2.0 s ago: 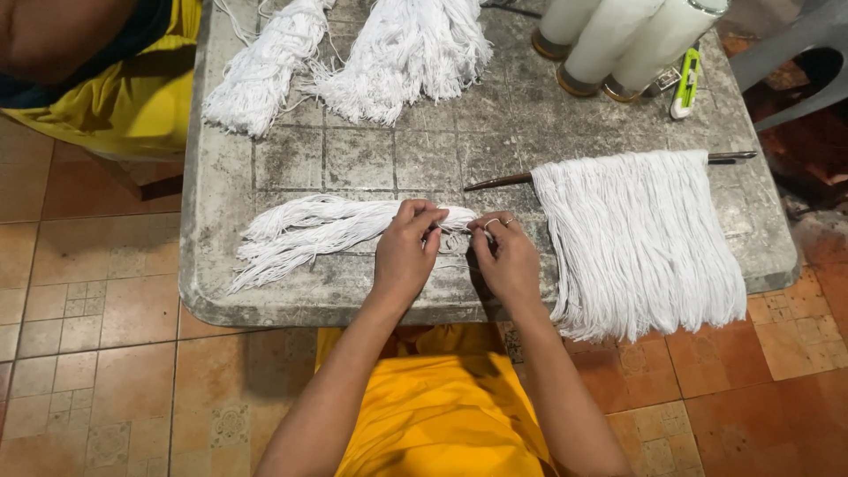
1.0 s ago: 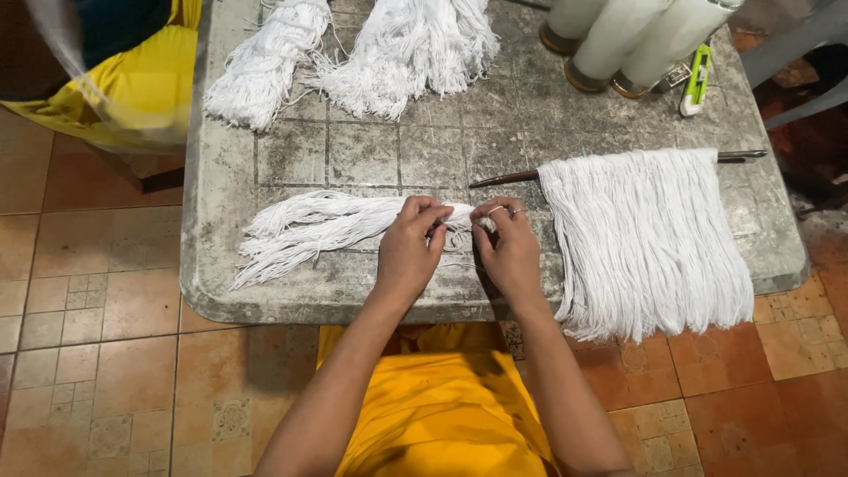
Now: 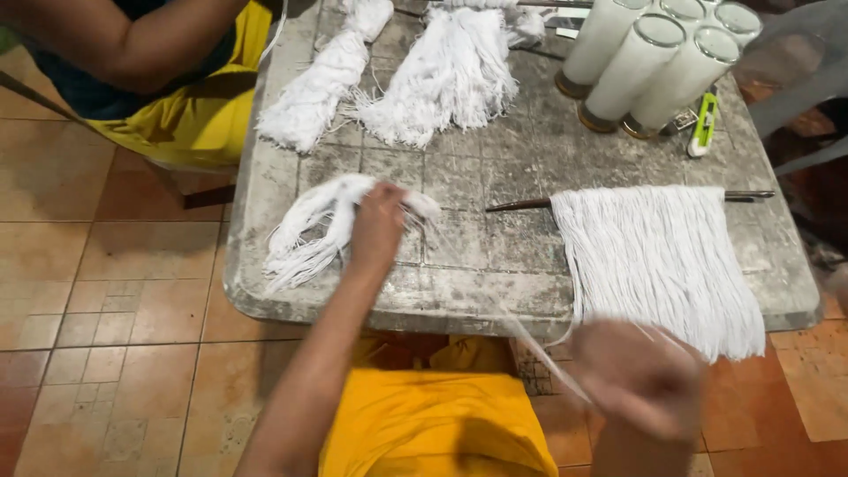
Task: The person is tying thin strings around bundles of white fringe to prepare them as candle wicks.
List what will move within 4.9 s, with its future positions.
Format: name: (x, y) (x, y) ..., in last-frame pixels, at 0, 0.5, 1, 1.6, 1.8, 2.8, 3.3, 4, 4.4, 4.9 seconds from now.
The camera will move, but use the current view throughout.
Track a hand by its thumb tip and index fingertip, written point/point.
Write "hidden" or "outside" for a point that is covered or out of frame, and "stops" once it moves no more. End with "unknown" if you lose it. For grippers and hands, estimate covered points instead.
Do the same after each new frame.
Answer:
thin bunch of loose white strings: (550, 364) (513, 234) (542, 245) (439, 260) (442, 259) (428, 277) (464, 259) (452, 264) (455, 253) (472, 261)
left hand: (402, 210)/(411, 195) (433, 252)/(451, 224) (387, 254)/(391, 241) (381, 272)/(375, 271) (391, 252)/(385, 252) (407, 306)/(398, 304) (413, 260)/(413, 258) (443, 262)/(445, 260) (445, 262)/(444, 260) (431, 250)/(432, 251)
right hand: (584, 372)/(586, 378) (524, 234)/(525, 223) (552, 234)/(560, 236) (398, 272)/(403, 263) (402, 270)/(413, 268) (410, 300)/(408, 287) (444, 262)/(445, 264) (445, 266)/(448, 253) (455, 247)/(452, 249) (478, 242)/(470, 243)

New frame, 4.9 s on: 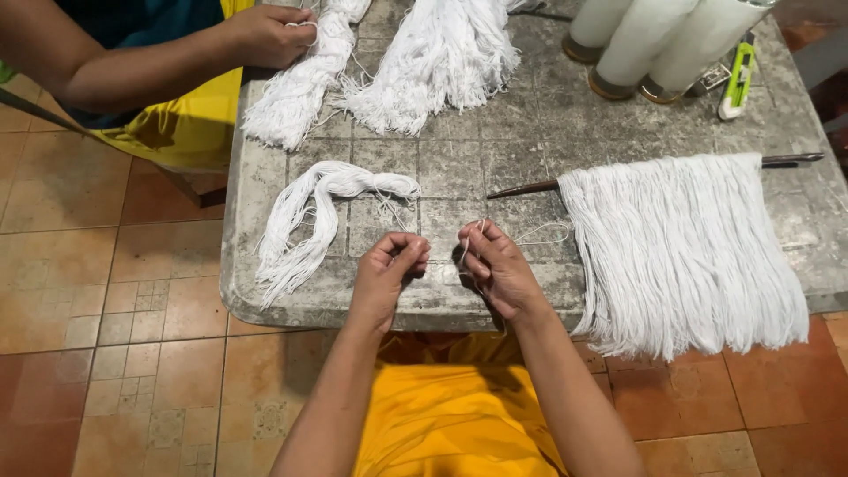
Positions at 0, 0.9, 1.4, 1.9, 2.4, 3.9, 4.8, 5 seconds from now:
thin bunch of loose white strings: (465, 252) (474, 252) (457, 264) (448, 242) (440, 248) (457, 256) (558, 237) (565, 235)
left hand: (420, 244)/(421, 244) (467, 288)/(460, 286) (430, 257)/(424, 253) (410, 246)/(415, 243) (418, 249)/(412, 248) (452, 256)/(426, 247) (358, 247)/(362, 232) (367, 241)/(376, 228)
right hand: (472, 231)/(464, 232) (484, 225)/(476, 226) (483, 227)/(476, 228) (462, 232)/(456, 237) (453, 235)/(447, 240) (456, 254)/(455, 256) (595, 193)/(590, 194) (608, 192)/(610, 191)

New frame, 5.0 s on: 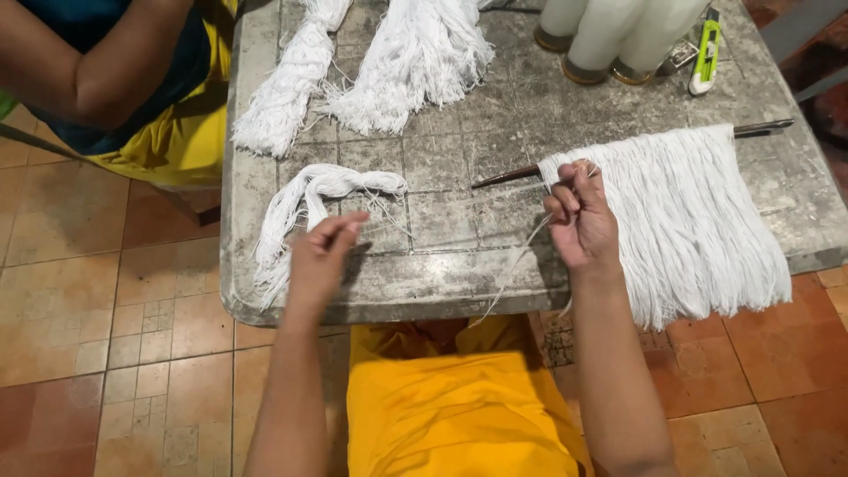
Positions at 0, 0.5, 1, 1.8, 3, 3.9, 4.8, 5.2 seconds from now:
thin bunch of loose white strings: (546, 215) (509, 232) (436, 231) (452, 235) (474, 249) (479, 241) (467, 244) (469, 245)
left hand: (357, 234)/(364, 221) (358, 220)/(356, 221) (416, 231)/(413, 233) (432, 234)/(429, 231) (484, 285)/(484, 281) (461, 239)/(462, 233) (425, 229)/(434, 233) (429, 229)/(436, 235)
right hand: (582, 170)/(584, 169) (514, 221)/(514, 221) (426, 241)/(427, 229) (439, 247)/(441, 238) (474, 227)/(477, 224) (471, 236)/(467, 243) (448, 242)/(446, 245) (458, 241)/(455, 243)

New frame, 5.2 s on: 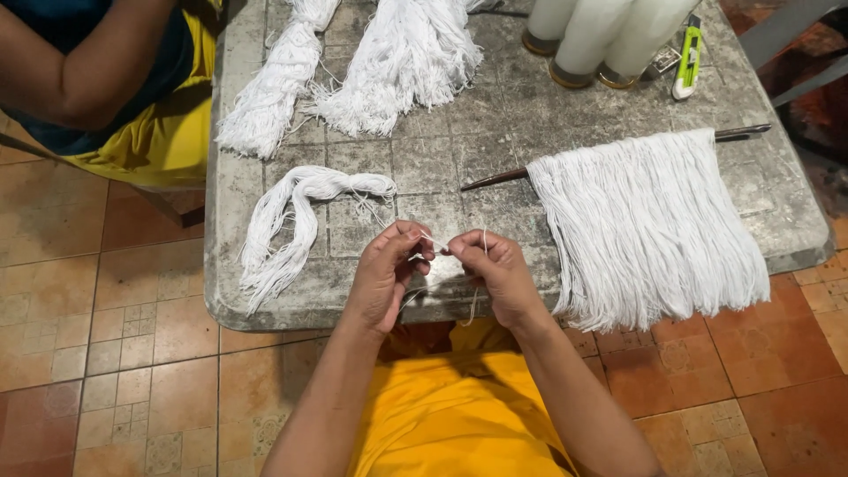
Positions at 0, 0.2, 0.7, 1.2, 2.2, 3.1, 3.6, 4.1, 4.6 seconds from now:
thin bunch of loose white strings: (457, 249) (456, 248) (467, 249) (455, 256) (471, 256) (462, 272) (462, 263) (495, 299) (426, 214)
left hand: (416, 233)/(423, 238) (421, 235)/(428, 240) (427, 254)/(426, 257) (429, 250)/(424, 249) (466, 268)/(457, 269) (449, 287)/(461, 274) (430, 287)/(430, 266) (370, 215)/(375, 196) (371, 219)/(374, 201)
right hand: (445, 245)/(443, 247) (448, 243)/(447, 243) (457, 236)/(441, 236) (433, 262)/(432, 261) (502, 229)/(447, 202) (474, 234)/(427, 224) (504, 209)/(468, 204) (486, 233)/(497, 249) (398, 235)/(410, 226)

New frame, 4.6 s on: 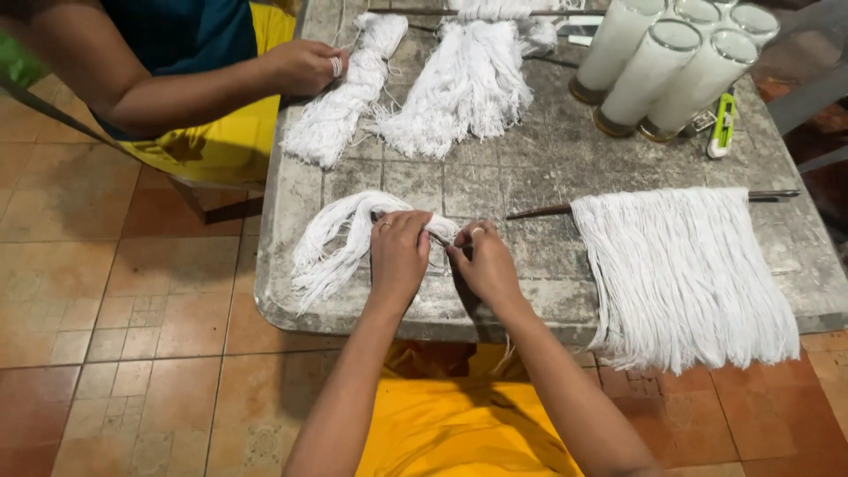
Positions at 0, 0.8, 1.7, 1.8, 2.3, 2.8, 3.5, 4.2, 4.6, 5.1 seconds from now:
thin bunch of loose white strings: (477, 236) (548, 354) (510, 264) (489, 270) (498, 258) (497, 278) (503, 290) (498, 277) (506, 274) (607, 242)
left hand: (426, 235)/(432, 218) (411, 220)/(422, 209) (450, 260)/(464, 259) (462, 266)/(472, 265) (449, 269)/(458, 275) (480, 261)/(489, 261) (483, 289)/(484, 290) (489, 264)/(484, 265) (501, 272)/(484, 251) (431, 252)/(437, 253)
right hand: (448, 253)/(460, 245) (566, 376)/(579, 391) (533, 277)/(533, 247) (490, 291)/(488, 262) (481, 260)/(486, 264) (492, 280)/(494, 274) (482, 267)/(475, 267) (479, 281)/(474, 276) (484, 278)/(485, 271) (617, 220)/(621, 229)

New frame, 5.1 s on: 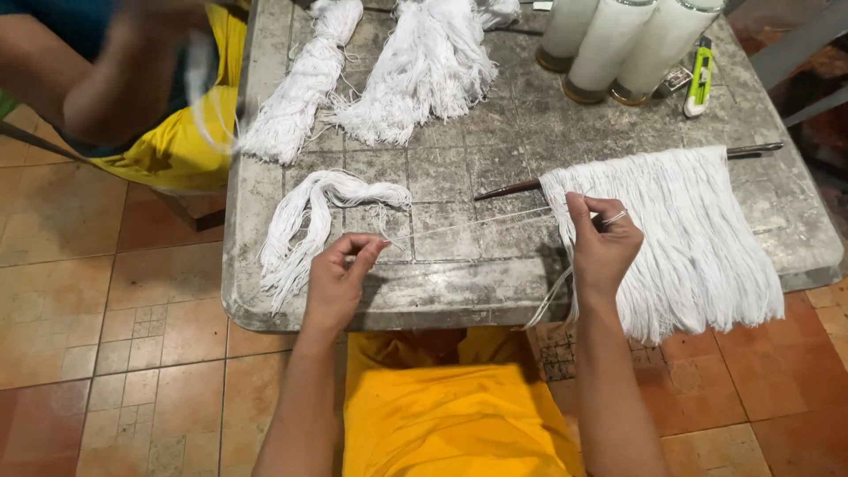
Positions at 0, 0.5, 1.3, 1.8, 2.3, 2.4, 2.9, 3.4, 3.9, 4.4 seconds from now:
thin bunch of loose white strings: (556, 215) (567, 228) hidden hidden (452, 341) (479, 362) (479, 226) (480, 229) (470, 199) (464, 226)
left hand: (377, 241)/(385, 241) (388, 252)/(388, 248) (433, 242)/(435, 238) (462, 257)/(470, 245) (443, 221)/(446, 213) (449, 214)/(449, 208) (447, 233)/(441, 232) (463, 209)/(465, 208) (477, 234)/(480, 243) (457, 193)/(454, 195)
right hand: (570, 191)/(575, 199) (594, 191)/(582, 195) (443, 373)/(446, 391) unknown

